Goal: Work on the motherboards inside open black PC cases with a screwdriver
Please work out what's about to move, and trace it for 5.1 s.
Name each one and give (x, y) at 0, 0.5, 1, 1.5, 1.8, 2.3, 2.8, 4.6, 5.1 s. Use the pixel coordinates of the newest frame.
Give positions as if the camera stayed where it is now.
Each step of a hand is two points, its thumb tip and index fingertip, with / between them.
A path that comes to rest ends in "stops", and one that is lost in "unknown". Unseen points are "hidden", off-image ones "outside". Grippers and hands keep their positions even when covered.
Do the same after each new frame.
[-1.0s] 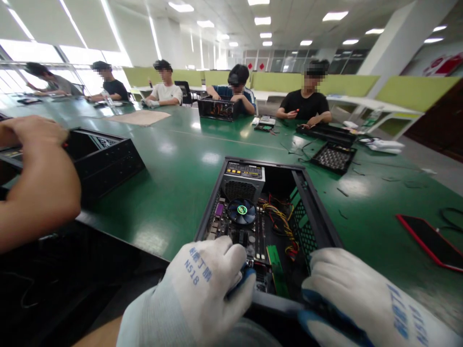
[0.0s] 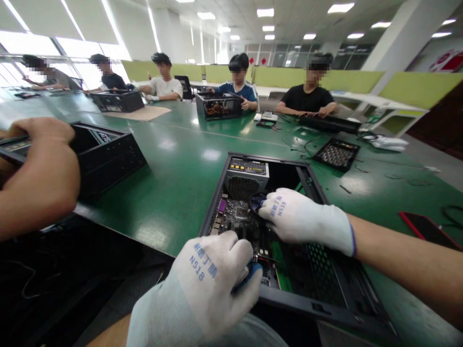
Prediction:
black PC case with dark motherboard: (271, 236) (270, 233) (268, 235) (255, 243) (250, 246) (247, 246) (248, 247) (259, 231) (233, 213)
round black CPU fan with green label: (259, 203) (277, 189) (281, 192) hidden hidden hidden hidden (288, 197) (288, 197)
left hand: (255, 264)/(242, 272) (253, 266)/(240, 274) (252, 260)/(250, 258) (253, 222)/(253, 206) (245, 219)/(248, 211) (248, 217)/(249, 211) (246, 214)/(248, 211) (276, 210)/(266, 205) (201, 230)/(201, 235)
right hand: (271, 223)/(269, 221) (275, 194)/(277, 194) (276, 194)/(283, 193) (282, 194)/(282, 190) (281, 196)/(282, 192) (281, 197)/(282, 193) (281, 198)/(282, 193) (319, 209)/(319, 190) (274, 193)/(277, 179)

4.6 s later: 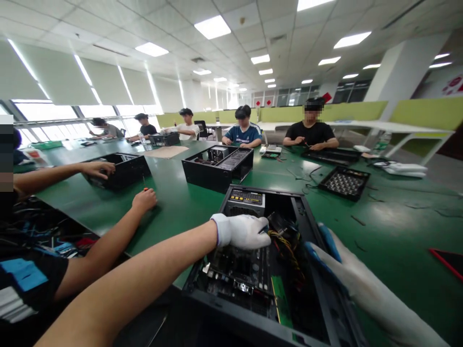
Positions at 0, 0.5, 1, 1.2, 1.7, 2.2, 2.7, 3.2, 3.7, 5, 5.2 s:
black PC case with dark motherboard: (264, 265) (238, 244) (152, 205) (125, 193) stops
large black PC case with blue motherboard: (218, 167) (218, 167) (218, 167) (218, 167) (216, 170) (216, 182) (238, 223) (258, 255) (257, 258) (260, 265) (263, 264)
square black CPU cooler fan: hidden hidden hidden hidden hidden hidden (221, 219) (221, 219) (221, 219) (263, 210) (261, 211)
left hand: (269, 239)/(262, 235) (194, 251)/(195, 256) (206, 268)/(208, 267) (207, 260)/(209, 264) (207, 260)/(207, 264) (205, 259)/(207, 263) (203, 234)/(201, 238) (224, 287)/(209, 298) (229, 303)/(213, 313) (224, 295)/(214, 308) (227, 293)/(217, 302)
right hand: (309, 239)/(313, 220) (264, 223)/(272, 209) unknown

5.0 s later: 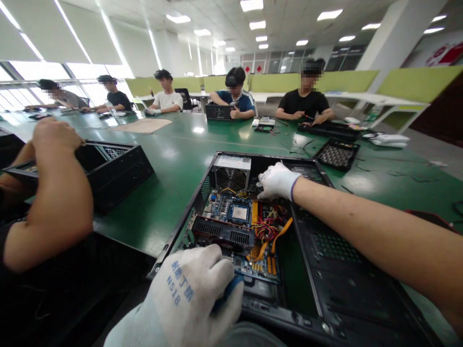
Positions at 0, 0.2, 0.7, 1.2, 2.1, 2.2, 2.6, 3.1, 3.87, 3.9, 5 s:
large black PC case with blue motherboard: (268, 241) (270, 240) (276, 242) (277, 235) (277, 235) (277, 235) (277, 235) (277, 235) (277, 235) (276, 234) (260, 223)
left hand: (235, 278)/(224, 292) (237, 276)/(228, 285) (247, 213)/(242, 209) (240, 220)/(244, 209) (239, 218)/(242, 210) (239, 218)/(242, 210) (239, 218)/(242, 210) (240, 218)/(242, 209) (241, 221)/(242, 207) (242, 221)/(243, 206) (226, 250)/(230, 256)
right hand: (258, 197)/(262, 187) (256, 194)/(262, 182) (286, 194)/(281, 181) (292, 195)/(285, 186) (291, 198)/(282, 187) (290, 198)/(282, 187) (290, 198)/(283, 189) (290, 198)/(283, 190) (290, 198)/(283, 186) (290, 198)/(284, 186) (324, 210)/(317, 195)

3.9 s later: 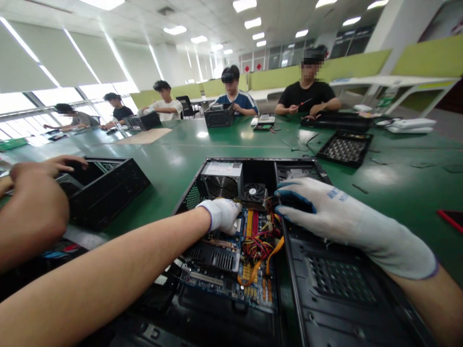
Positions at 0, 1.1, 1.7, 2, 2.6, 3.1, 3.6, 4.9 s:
large black PC case with blue motherboard: (264, 255) (235, 248) (139, 217) (122, 205) (113, 199) (98, 188) stops
black PC case with green motherboard: (219, 117) (219, 117) (219, 117) (219, 117) (219, 117) (236, 144) (238, 147) (256, 211)
left hand: (235, 234)/(237, 216) (189, 288)/(198, 293) (133, 256)/(142, 243) (99, 192)/(108, 200) (240, 226)/(240, 227) (241, 223)/(239, 223) (240, 221)/(238, 222) (235, 265)/(223, 269)
right hand: (279, 211)/(275, 195) (322, 224)/(316, 203) (205, 186)/(208, 179) (181, 177)/(184, 171) (175, 179)/(183, 173) (229, 152)/(232, 145) (234, 150)/(236, 143) (259, 285)/(271, 276)

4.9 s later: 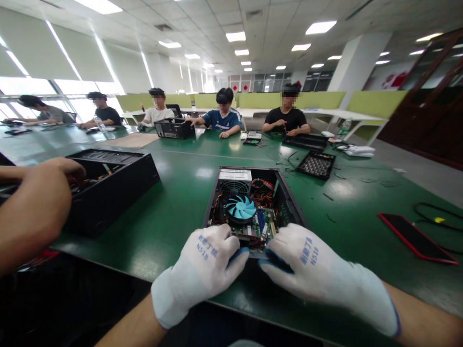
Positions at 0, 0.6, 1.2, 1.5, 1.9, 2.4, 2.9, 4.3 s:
black PC case with green motherboard: (250, 214) (260, 250) (267, 253) (266, 254) (266, 254) (267, 255) (266, 256) (263, 259)
teal-bladed CPU cooler fan: (240, 208) (240, 208) (245, 226) (263, 218) (268, 206) (264, 204) (266, 206) (276, 207)
left hand: (245, 250)/(233, 256) (260, 314)/(244, 312) (261, 313)/(242, 315) (260, 310)/(242, 314) (260, 313)/(243, 313) (257, 309)/(242, 314) (257, 307)/(241, 315) (247, 248)/(251, 235)
right hand: (264, 264)/(271, 258) (264, 271)/(269, 261) (253, 242)/(254, 245) (262, 241)/(270, 241) (265, 221)/(272, 221) (266, 221)/(269, 214) (272, 226)/(272, 221) (266, 212)/(270, 210)

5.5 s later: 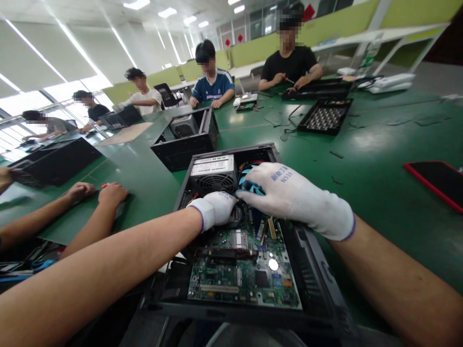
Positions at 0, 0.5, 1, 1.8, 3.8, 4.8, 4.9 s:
black PC case with green motherboard: (242, 241) (242, 241) (242, 241) (242, 241) hidden (35, 205) (35, 205)
black PC case with grey power supply: (187, 138) (187, 138) (187, 138) (187, 138) (187, 138) (191, 159) (191, 169)
teal-bladed CPU cooler fan: (250, 180) (249, 180) (249, 181) (248, 181) (10, 190) stops

